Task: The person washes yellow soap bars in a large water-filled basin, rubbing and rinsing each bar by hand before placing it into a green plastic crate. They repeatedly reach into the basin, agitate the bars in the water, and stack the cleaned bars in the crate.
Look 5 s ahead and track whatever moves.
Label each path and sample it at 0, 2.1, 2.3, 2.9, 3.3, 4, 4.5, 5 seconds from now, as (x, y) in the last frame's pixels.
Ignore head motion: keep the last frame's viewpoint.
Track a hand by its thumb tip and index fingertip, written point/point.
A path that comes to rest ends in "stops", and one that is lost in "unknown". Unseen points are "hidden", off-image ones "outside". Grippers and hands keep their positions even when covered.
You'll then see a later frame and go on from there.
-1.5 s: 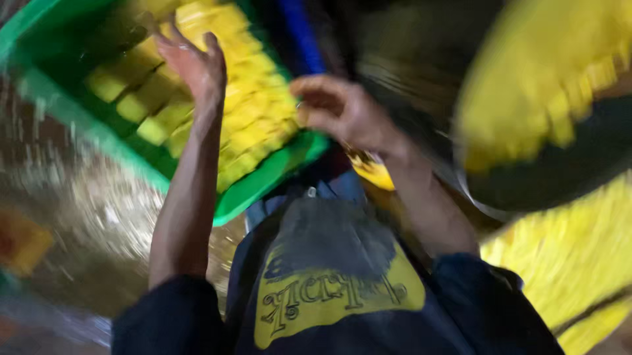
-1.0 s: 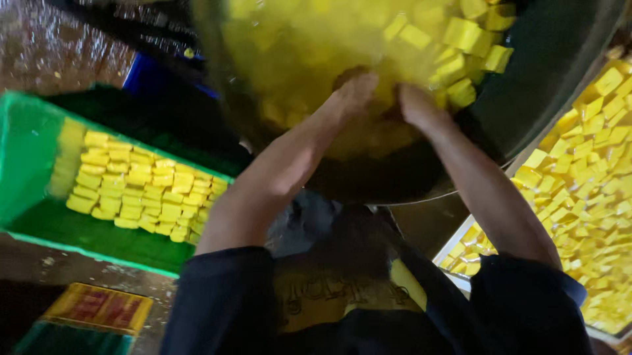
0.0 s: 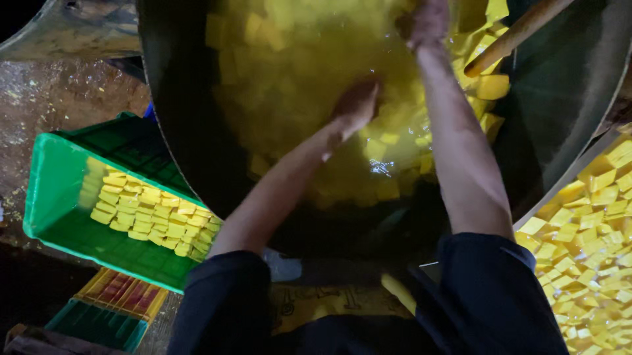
stack of yellow bars: hidden hidden (151, 133) (139, 187) (128, 204) (162, 182) (175, 158) (137, 200)
pair of yellow bars: hidden (274, 78) (247, 143) (153, 172) (208, 199) hidden hidden hidden
right hand: (393, 10)/outside (266, 88)/(272, 75) (239, 150)/(231, 127) (145, 168)/(133, 157) (175, 176)/(178, 155) (319, 66)/(323, 58) (196, 198)/(189, 175) (124, 222)/(74, 199)

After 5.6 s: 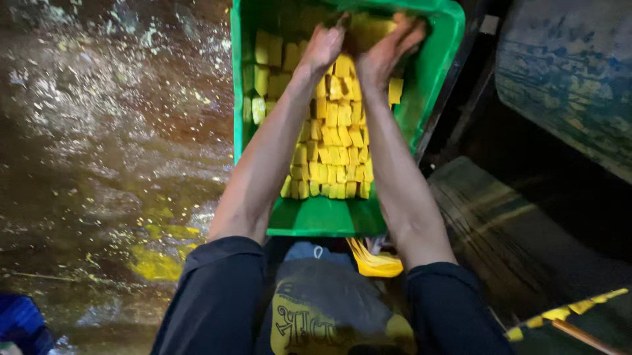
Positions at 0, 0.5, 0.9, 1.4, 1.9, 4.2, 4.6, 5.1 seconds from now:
stack of yellow bars: hidden hidden hidden hidden hidden (560, 252) (490, 230) (375, 166)
handful of yellow bars: hidden hidden hidden hidden hidden (491, 274) (537, 319) (387, 174)
left hand: (355, 6)/(353, 20) (399, 53)/(394, 49) (489, 283)/(499, 281) (468, 246)/(468, 237) (505, 254)/(515, 246) (573, 229)/(590, 234) (491, 213)/(516, 204) (363, 122)/(383, 114)
right hand: (349, 2)/outside (415, 229)/(436, 202) (492, 301)/(513, 299) (491, 278)/(494, 269) (558, 235)/(565, 229) (492, 267)/(493, 261) (527, 301)/(548, 292) (393, 177)/(382, 138)

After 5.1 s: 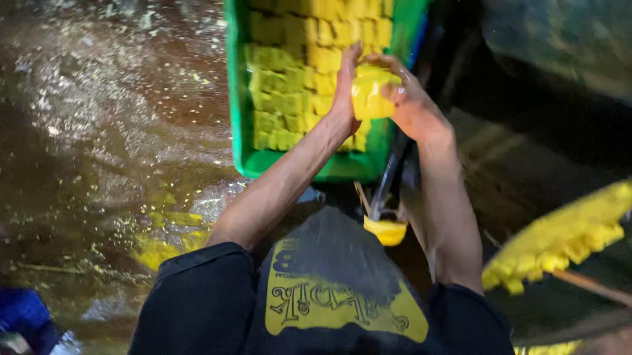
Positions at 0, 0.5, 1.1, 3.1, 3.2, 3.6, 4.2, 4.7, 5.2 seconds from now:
metal scoop pan with handle: hidden hidden hidden hidden outside (529, 242) (482, 188) (503, 196) (611, 262)
handful of yellow bars: (383, 97) outside outside hidden hidden hidden hidden hidden hidden
left hand: (357, 47)/(376, 44) outside outside (498, 228)/(535, 221) (497, 217)/(540, 213) (474, 186)/(521, 165) (413, 189)/(434, 168) (446, 157)/(460, 138) (606, 176)/(615, 145)
right hand: (388, 87)/(376, 54) outside (370, 7)/outside unknown

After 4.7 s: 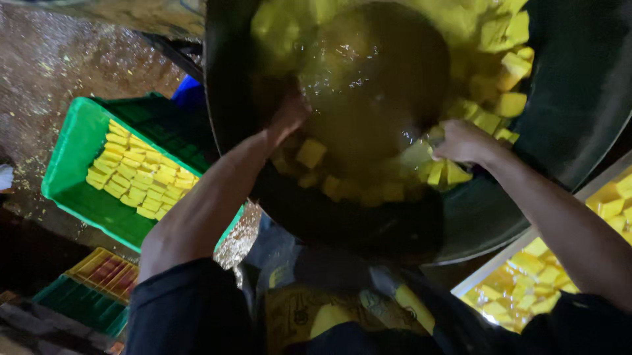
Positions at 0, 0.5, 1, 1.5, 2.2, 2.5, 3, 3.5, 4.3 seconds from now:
metal scoop pan with handle: (375, 81) (427, 56) outside (469, 51) (404, 66) (393, 63) (388, 58) (419, 44) outside
left hand: (318, 108)/(306, 86) (294, 21)/outside outside (368, 93)/(357, 72) (355, 128)/(346, 114) (352, 143)/(347, 130) (315, 75)/(310, 61) (314, 58)/(303, 48) outside
right hand: (436, 159)/(447, 149) (548, 122)/(546, 90) (473, 93)/(459, 67) (428, 129)/(445, 123) (405, 151)/(420, 142) (410, 145)/(420, 142) (443, 135)/(451, 111) (550, 133)/(529, 83) (428, 125)/(432, 96)

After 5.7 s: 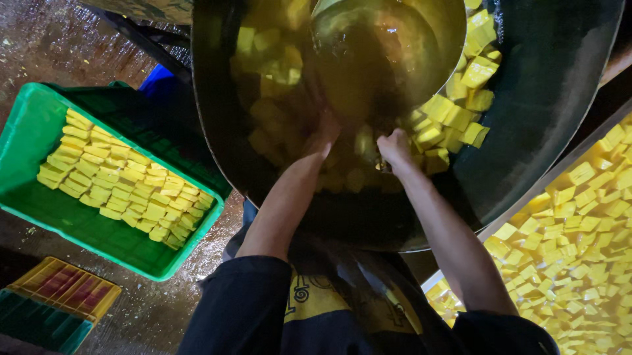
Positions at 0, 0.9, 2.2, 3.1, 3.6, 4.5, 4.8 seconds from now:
metal scoop pan with handle: (388, 47) (376, 39) outside (413, 50) (398, 58) (380, 57) (375, 46)
left hand: (352, 97)/(324, 70) (320, 49)/(302, 16) outside (336, 82)/(327, 63) (337, 95)/(326, 75) (331, 99)/(316, 72) (319, 72)/(306, 36)
right hand: (380, 135)/(385, 140) (415, 123)/(431, 108) (539, 2)/outside (390, 137)/(405, 128) (382, 137)/(393, 136) (384, 135)/(384, 146) (392, 129)/(407, 142)

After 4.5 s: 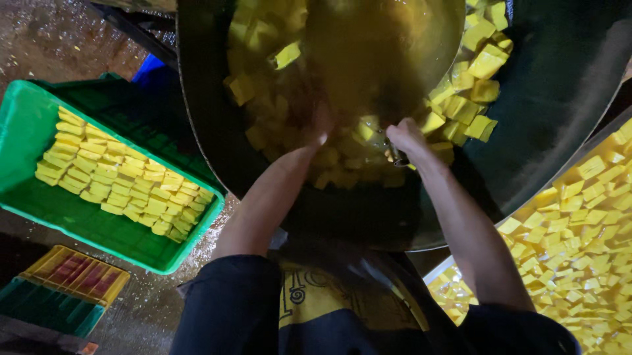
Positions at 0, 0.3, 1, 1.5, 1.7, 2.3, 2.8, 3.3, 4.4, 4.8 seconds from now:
metal scoop pan with handle: (385, 44) (380, 33) (400, 58) outside outside (433, 2) (412, 35) (405, 40) (394, 34) (390, 21)
left hand: (333, 91)/(318, 63) (321, 63)/(306, 25) (301, 55)/(289, 33) unknown
right hand: (389, 128)/(388, 140) (397, 122)/(412, 135) (488, 146)/(478, 108) (574, 11)/outside outside (404, 115)/(417, 108) (388, 124)/(398, 121) (388, 127)/(397, 130) (399, 117)/(394, 126) (410, 120)/(426, 121)

